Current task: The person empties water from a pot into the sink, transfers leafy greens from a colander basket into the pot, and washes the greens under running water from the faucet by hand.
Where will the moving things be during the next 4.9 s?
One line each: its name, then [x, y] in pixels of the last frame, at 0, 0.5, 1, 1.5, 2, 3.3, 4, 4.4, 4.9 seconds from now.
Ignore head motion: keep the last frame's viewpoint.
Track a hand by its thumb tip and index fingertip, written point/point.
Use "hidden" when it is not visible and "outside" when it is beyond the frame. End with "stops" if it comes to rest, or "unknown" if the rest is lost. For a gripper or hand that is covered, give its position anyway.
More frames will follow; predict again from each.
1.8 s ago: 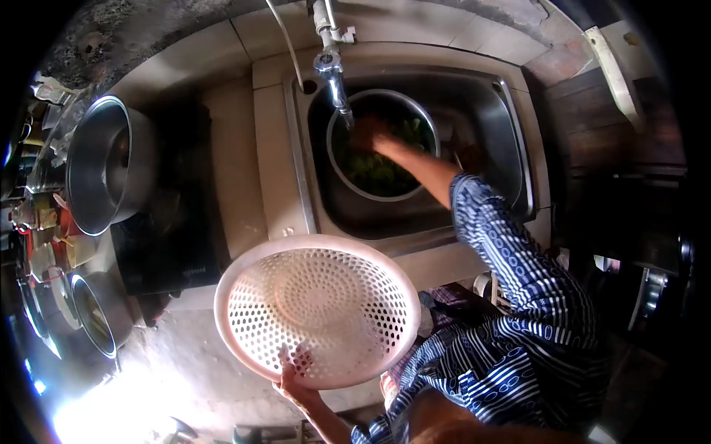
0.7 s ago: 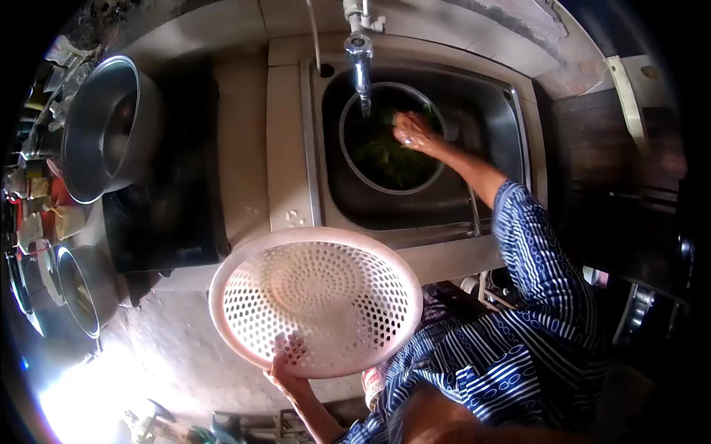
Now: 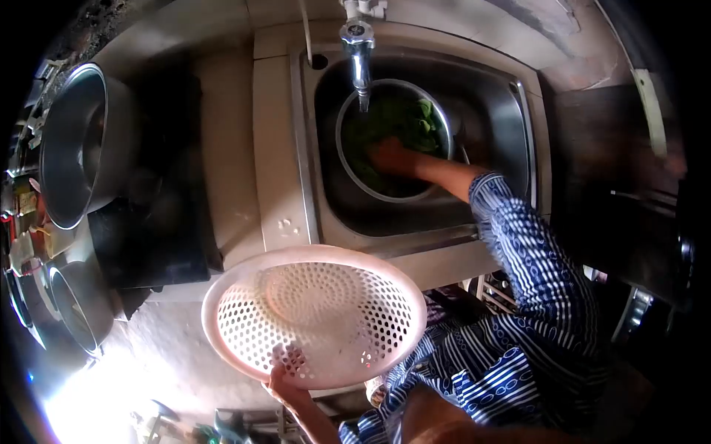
leafy greens: [394, 131] [396, 132] [391, 153] [398, 131] [391, 153] [389, 147] [395, 145] [386, 134] [393, 146]
right hand: [375, 162]/[365, 150] [392, 181]/[369, 168] [368, 128]/[367, 122] [359, 153]/[351, 142] [369, 127]/[371, 111] [410, 162]/[390, 141] [398, 110]/[397, 105] [386, 165]/[377, 155] [399, 128]/[387, 123]

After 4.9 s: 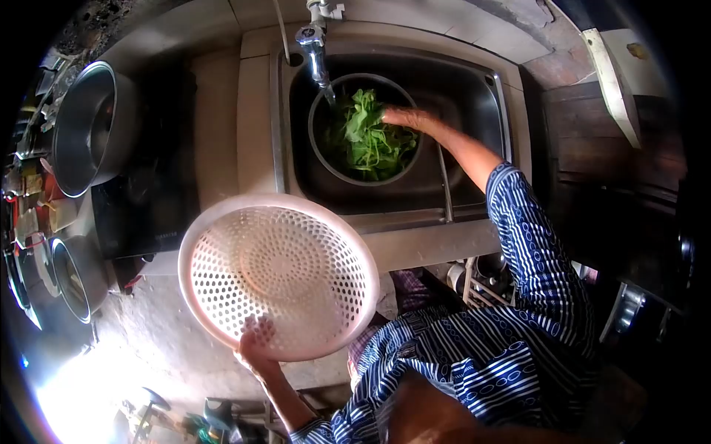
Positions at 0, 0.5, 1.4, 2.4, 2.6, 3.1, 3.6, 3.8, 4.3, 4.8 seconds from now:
right hand: [375, 119]/[365, 114] [334, 124]/[337, 122] [362, 132]/[357, 117] [352, 121]/[352, 99] [335, 126]/[336, 121] [365, 152]/[362, 133] [383, 136]/[384, 121] [365, 117]/[373, 108] [377, 159]/[372, 147] [369, 130]/[370, 120]

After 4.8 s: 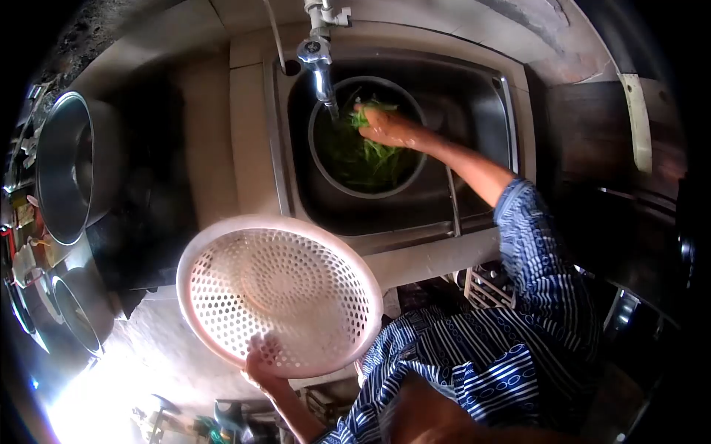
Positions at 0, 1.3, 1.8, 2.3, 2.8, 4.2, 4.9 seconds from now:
pink plastic colander: [280, 293] [271, 266] [285, 290] [285, 290] [285, 290] [275, 267] [278, 267]
left hand: [255, 353]/[256, 336] [249, 350]/[236, 339] [272, 142]/[238, 134] [317, 70]/[299, 51] [259, 165]/[255, 126] [254, 341]/[230, 331] [254, 340]/[237, 326]
right hand: [365, 135]/[366, 124] [361, 167]/[353, 154] [352, 172]/[345, 141] [375, 183]/[377, 171] [342, 146]/[342, 133] [383, 177]/[367, 147] [388, 167]/[367, 141]

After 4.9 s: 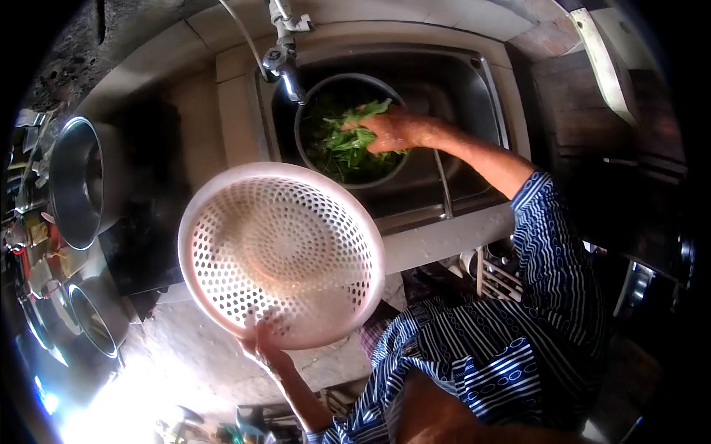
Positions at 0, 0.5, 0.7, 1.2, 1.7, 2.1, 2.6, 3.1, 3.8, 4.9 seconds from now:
pink plastic colander: [281, 254] [280, 256] [280, 255] [282, 255] [286, 254] [287, 255] [285, 252] [280, 249] [279, 239] [478, 100]
leafy greens: [350, 137] [356, 138] [346, 133] [348, 129] [349, 139] [350, 121] [345, 116] [348, 131] [351, 117] [341, 121]
left hand: [261, 323]/[246, 313] [262, 321]/[247, 312] [259, 321]/[246, 310] [260, 319]/[250, 307] [261, 321]/[249, 310] [259, 322]/[246, 310] [259, 322]/[246, 310] [263, 321]/[249, 309] [274, 321]/[263, 306] [323, 176]/[318, 166]
right hand: [371, 148]/[349, 128] [314, 140]/[318, 135] [349, 152]/[354, 144] [364, 157]/[364, 149] [324, 114]/[334, 111] [359, 161]/[354, 145] [351, 164]/[351, 159] [344, 108]/[348, 92] [357, 151]/[357, 150] [514, 154]/[496, 139]

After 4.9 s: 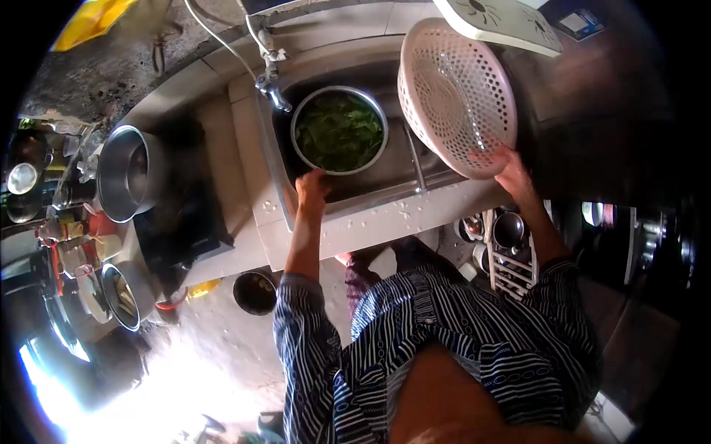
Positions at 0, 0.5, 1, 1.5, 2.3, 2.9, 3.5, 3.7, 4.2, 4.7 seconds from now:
pink plastic colander: [455, 100] [347, 90] [352, 84] [372, 72] [328, 104] [406, 98] [354, 125] [376, 124] stops
round metal washing pot: [339, 130] [338, 152] [356, 152] [368, 146] [342, 204] [332, 235] [340, 216] [344, 201] [372, 159] [393, 144]
leafy greens: [339, 132] [339, 165] [354, 163] [361, 154] [333, 206] [332, 228] [329, 218] [330, 206] [344, 163] [363, 147]
left hand: [324, 181]/[321, 173] [316, 164]/[302, 151] [324, 165]/[313, 150] [324, 163]/[316, 143] [282, 217]/[280, 201] [305, 281]/[295, 260] [287, 267]/[289, 261] [281, 255]/[279, 238] [282, 204]/[281, 199] [289, 173]/[285, 176]
right hand: [496, 147]/[480, 136] [402, 105]/[391, 99] [406, 106]/[399, 104] [425, 107]/[412, 99] [425, 146]/[411, 140] [465, 123]/[458, 125] [393, 122]/[402, 101] [385, 171]/[376, 157] [389, 168]/[380, 150] [364, 125]/[349, 107]

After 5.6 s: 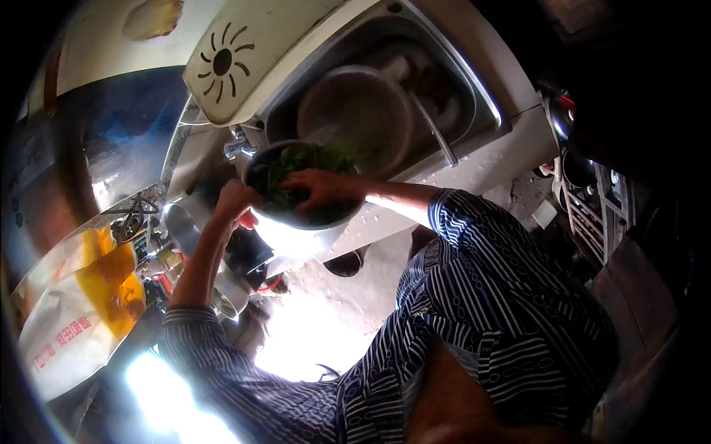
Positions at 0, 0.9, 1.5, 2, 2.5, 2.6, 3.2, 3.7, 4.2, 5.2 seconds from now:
round metal washing pot: [302, 198] [297, 197] [306, 181] [301, 190] [292, 193] [291, 189] [287, 181] [287, 179] [308, 186] [299, 238]
leafy greens: [302, 180] [303, 175] [313, 160] [321, 163] [326, 157] [327, 153] [327, 142] [331, 140] [318, 162] [285, 240]
left hand: [260, 200]/[257, 206] [248, 186]/[245, 186] [268, 150]/[271, 143] [266, 150]/[262, 149] [251, 134]/[245, 133] [250, 128]/[245, 126] [244, 119]/[239, 120] [241, 117]/[238, 120] [251, 169]/[251, 176] [282, 264]/[277, 256]
right hand: [300, 215]/[281, 185] [289, 209]/[272, 182] [285, 195]/[271, 168] [283, 192]/[270, 168] unknown

